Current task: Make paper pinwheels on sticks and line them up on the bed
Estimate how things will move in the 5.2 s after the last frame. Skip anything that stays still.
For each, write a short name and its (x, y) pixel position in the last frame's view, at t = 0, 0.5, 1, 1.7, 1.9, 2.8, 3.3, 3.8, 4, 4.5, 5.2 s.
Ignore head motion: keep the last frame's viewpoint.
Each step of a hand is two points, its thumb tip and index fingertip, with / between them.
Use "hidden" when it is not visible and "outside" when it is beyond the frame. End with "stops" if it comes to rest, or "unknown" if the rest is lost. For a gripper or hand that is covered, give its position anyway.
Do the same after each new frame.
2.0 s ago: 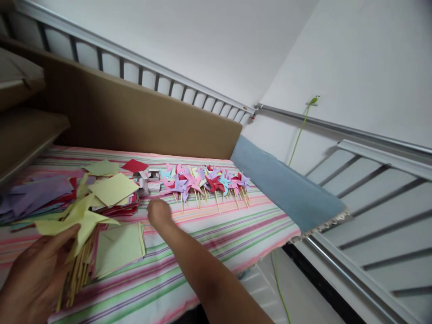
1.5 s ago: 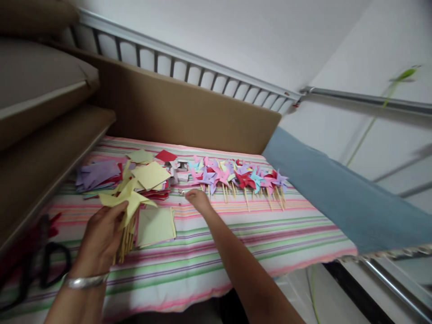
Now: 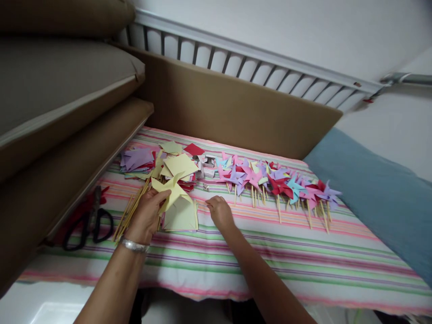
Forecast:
yellow paper pinwheel: (172, 189) (180, 191) (219, 197) (230, 197) (227, 196) (230, 199) (230, 199) (227, 198) (229, 198) (227, 202) (215, 204)
small metal pin: (205, 201) (210, 198) (223, 201) (233, 201) (230, 200) hidden hidden hidden hidden hidden hidden
left hand: (175, 191)/(174, 187) (182, 192)/(182, 187) (223, 197)/(220, 195) (235, 198)/(232, 195) (232, 198)/(228, 195) (235, 200)/(232, 196) (235, 200)/(232, 195) (235, 199)/(231, 194) (236, 198)/(232, 194) (232, 201)/(228, 197) (214, 207)/(216, 203)
right hand: (210, 204)/(204, 203) (213, 198)/(209, 198) (225, 201)/(223, 202) (235, 200)/(233, 201) (232, 200)/(231, 201) (233, 201)/(235, 202) (234, 201)/(237, 200) (232, 199)/(234, 192) (232, 199)/(234, 192) (231, 206)/(230, 200) (125, 213)/(117, 219)

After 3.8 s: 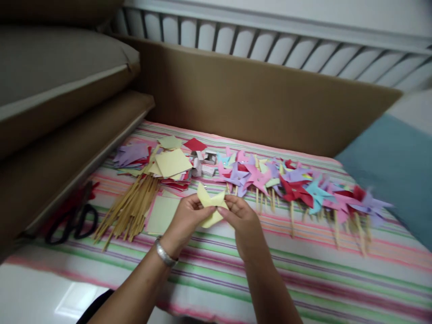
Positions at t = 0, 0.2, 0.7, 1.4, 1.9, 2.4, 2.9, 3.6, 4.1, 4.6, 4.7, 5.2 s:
yellow paper pinwheel: (213, 204) (215, 204) (211, 209) (144, 228) (127, 216) (171, 197) (243, 230) (238, 224) (236, 222) (233, 218) stops
wooden stick: hidden hidden hidden hidden hidden (219, 211) (249, 206) (246, 213) (240, 213) (236, 210) stops
left hand: (221, 207)/(219, 200) (221, 207)/(219, 199) (213, 211)/(213, 204) (131, 235)/(154, 223) (111, 217)/(138, 206) (174, 196)/(175, 187) (242, 227)/(239, 228) (237, 221)/(238, 222) (233, 217)/(235, 215) (228, 212)/(231, 210) stops
right hand: (218, 207)/(224, 197) (218, 206)/(225, 197) (216, 215)/(219, 207) (103, 212)/(92, 218) (95, 202)/(92, 206) (217, 204)/(217, 201) (251, 203)/(237, 200) (245, 209)/(242, 212) (239, 210)/(234, 210) stops

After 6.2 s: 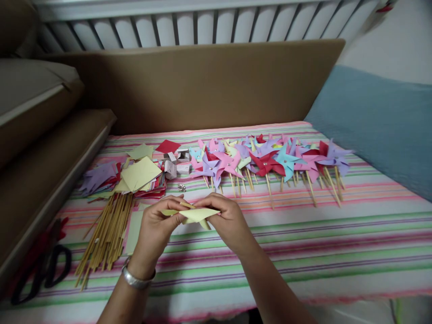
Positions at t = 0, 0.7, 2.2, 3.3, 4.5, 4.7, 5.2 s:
yellow paper pinwheel: (193, 215) (188, 214) (180, 200) (247, 166) stops
wooden stick: (194, 208) (188, 208) (206, 213) (250, 184) stops
pale green paper square with slits: (136, 230) (136, 230) (136, 230) (136, 230) (145, 232) (147, 234) (148, 229)
left hand: (188, 211)/(187, 211) (185, 213)/(181, 213) (193, 202)/(181, 187) (200, 197)/(189, 183) (159, 250)/(155, 226) (164, 244)/(154, 224) (162, 234)/(154, 224)
right hand: (203, 210)/(193, 208) (198, 208)/(190, 209) (215, 221)/(210, 213) (258, 191)/(254, 192) (190, 237)/(186, 239) (194, 241)/(189, 244) (199, 243)/(193, 246)

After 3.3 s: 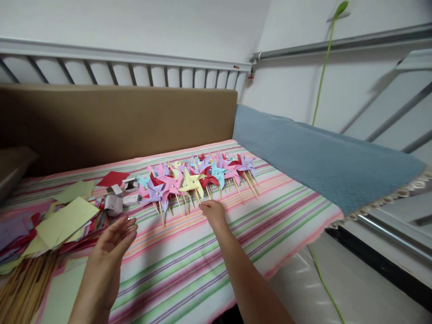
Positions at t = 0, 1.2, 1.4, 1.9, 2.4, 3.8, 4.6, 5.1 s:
pale green paper square with slits: (66, 293) (75, 296) (75, 298) (77, 291) (73, 291) (138, 289) (128, 298) (113, 310)
left hand: (137, 229)/(128, 217) (96, 315)/(90, 284) (103, 303)/(89, 282) (99, 291)/(90, 281) (79, 290)/(81, 295) (118, 299)/(130, 272) (136, 294)/(131, 277) (117, 300)/(113, 294)
right hand: (200, 205)/(199, 207) (134, 278)/(129, 283) (137, 281)/(133, 287) (142, 281)/(136, 287) (143, 280)/(137, 286) (155, 273)/(155, 245) (156, 270)/(153, 247) (145, 308)/(128, 322)

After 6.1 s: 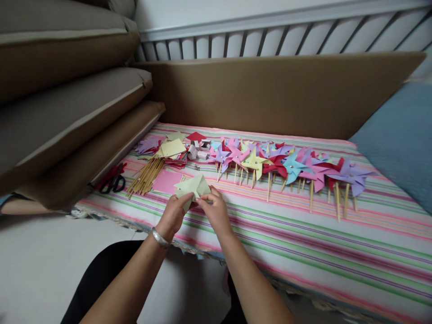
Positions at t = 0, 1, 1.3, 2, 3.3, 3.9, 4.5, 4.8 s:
pale green paper square with slits: (193, 191) (201, 200) (204, 194) (185, 188) (196, 192) (195, 192) (200, 203) (204, 199)
left hand: (195, 193)/(198, 191) (203, 204)/(202, 199) (202, 197)/(205, 197) (185, 189)/(185, 187) (199, 196)/(198, 198) (197, 194)/(195, 198) (201, 207)/(198, 208) (203, 201)/(202, 203)
right hand: (198, 199)/(198, 200) (201, 200)/(205, 188) (208, 192)/(215, 182) (202, 201)/(193, 193) (200, 196)/(200, 197) (200, 195)/(201, 196) (201, 205)/(202, 190) (204, 199)/(208, 187)

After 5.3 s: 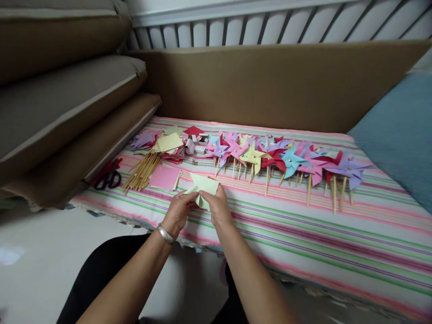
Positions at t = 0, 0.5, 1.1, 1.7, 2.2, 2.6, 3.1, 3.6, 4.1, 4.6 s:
pale green paper square with slits: (200, 191) (183, 186) (191, 187) (194, 188) (195, 189) (195, 195) (202, 205) (202, 193) (198, 193) (185, 190)
left hand: (199, 194)/(198, 193) (180, 186)/(180, 184) (188, 190)/(187, 189) (194, 192)/(193, 189) (194, 192)/(193, 191) (193, 197)/(193, 195) (202, 205)/(199, 202) (198, 195)/(199, 195) (197, 193)/(196, 193) (181, 190)/(183, 187)
right hand: (201, 191)/(208, 179) (202, 193)/(198, 181) (194, 194)/(192, 196) (195, 192)/(196, 197) (196, 192)/(197, 199) (209, 188)/(212, 180) (203, 204)/(200, 186) (204, 194)/(208, 178) (202, 189)/(207, 179) (200, 200)/(191, 196)

